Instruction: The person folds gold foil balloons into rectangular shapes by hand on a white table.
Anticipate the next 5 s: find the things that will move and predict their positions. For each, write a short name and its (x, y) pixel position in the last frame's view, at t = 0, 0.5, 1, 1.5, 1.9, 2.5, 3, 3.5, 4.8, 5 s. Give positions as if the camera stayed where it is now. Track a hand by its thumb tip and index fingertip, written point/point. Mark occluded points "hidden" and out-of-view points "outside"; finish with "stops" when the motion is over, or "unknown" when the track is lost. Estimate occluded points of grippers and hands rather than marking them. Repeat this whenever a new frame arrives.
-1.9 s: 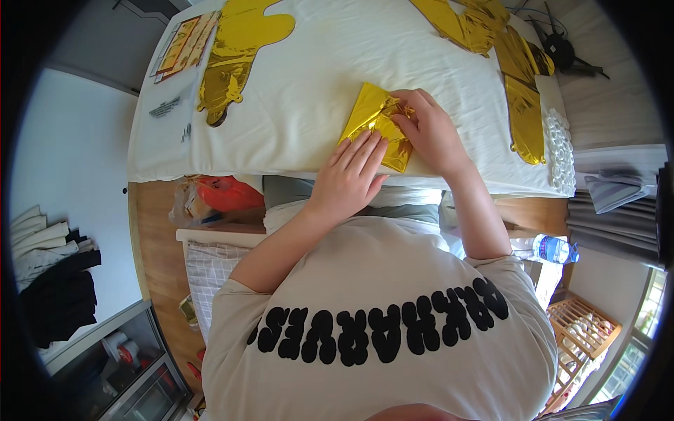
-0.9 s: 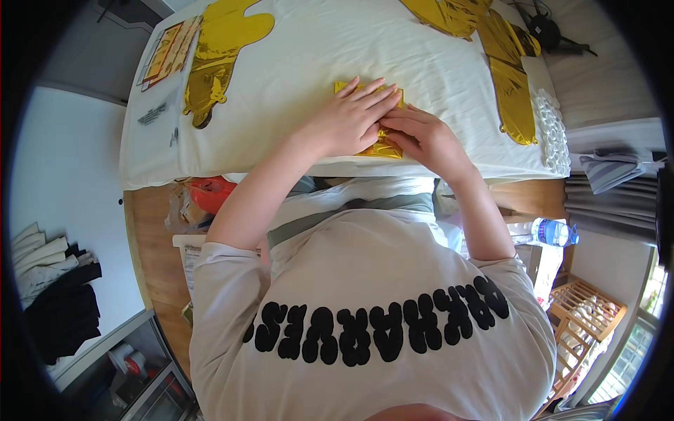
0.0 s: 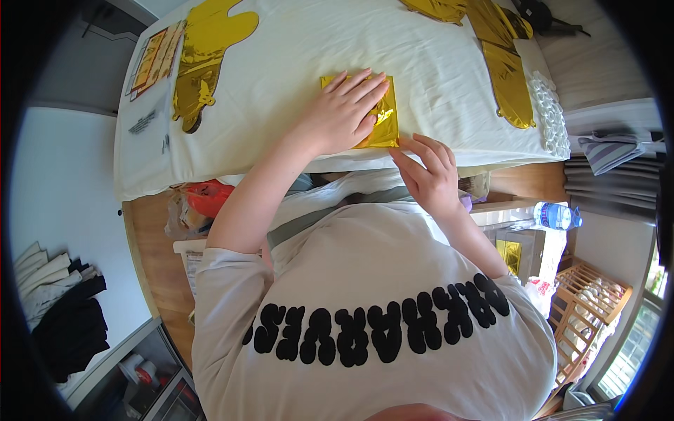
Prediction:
folded square gold foil balloon: (361, 112) (361, 112) (360, 112) (358, 113) (358, 113) (356, 125) (353, 132) (362, 90) (362, 102) (362, 103)
right hand: (401, 162)/(393, 151) (405, 168)/(400, 151) (404, 163)/(399, 145) (377, 153)/(373, 113) (381, 156)/(375, 122) (387, 155)/(378, 134) (381, 157)/(369, 140) (380, 91)/(388, 49) (395, 140)/(370, 73) (396, 141)/(370, 74)

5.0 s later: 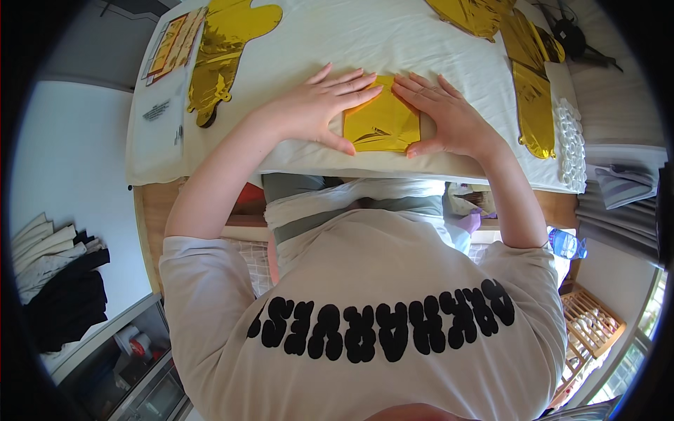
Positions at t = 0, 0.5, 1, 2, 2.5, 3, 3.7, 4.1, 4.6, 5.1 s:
folded square gold foil balloon: (382, 114) (383, 117) (384, 123) (385, 127) (384, 117) stops
left hand: (351, 154)/(378, 88) (380, 135)/(385, 71) (385, 172)/(416, 145) (382, 186)/(420, 145) (388, 140)/(422, 120) (396, 128)/(424, 116) (398, 122)/(427, 116) (390, 114)/(427, 118) (394, 123)/(425, 119) (398, 134)/(426, 116)
right hand: (412, 156)/(394, 84) (412, 159)/(396, 87) (415, 167)/(405, 83) (421, 174)/(424, 61) (422, 160)/(428, 55) (394, 177)/(385, 154) (381, 168)/(373, 148) (375, 165)/(374, 140) (357, 175)/(382, 149) (355, 180)/(377, 148)

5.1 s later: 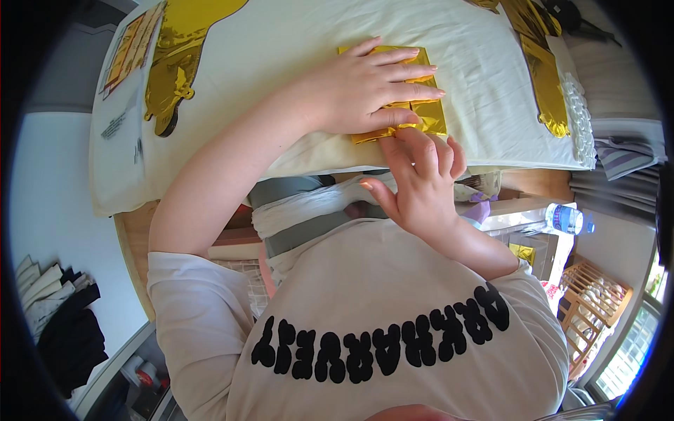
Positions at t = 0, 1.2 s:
left hand: (408, 119)/(440, 95) (390, 135)/(435, 92)
right hand: (361, 180)/(385, 137) (438, 136)/(434, 121)

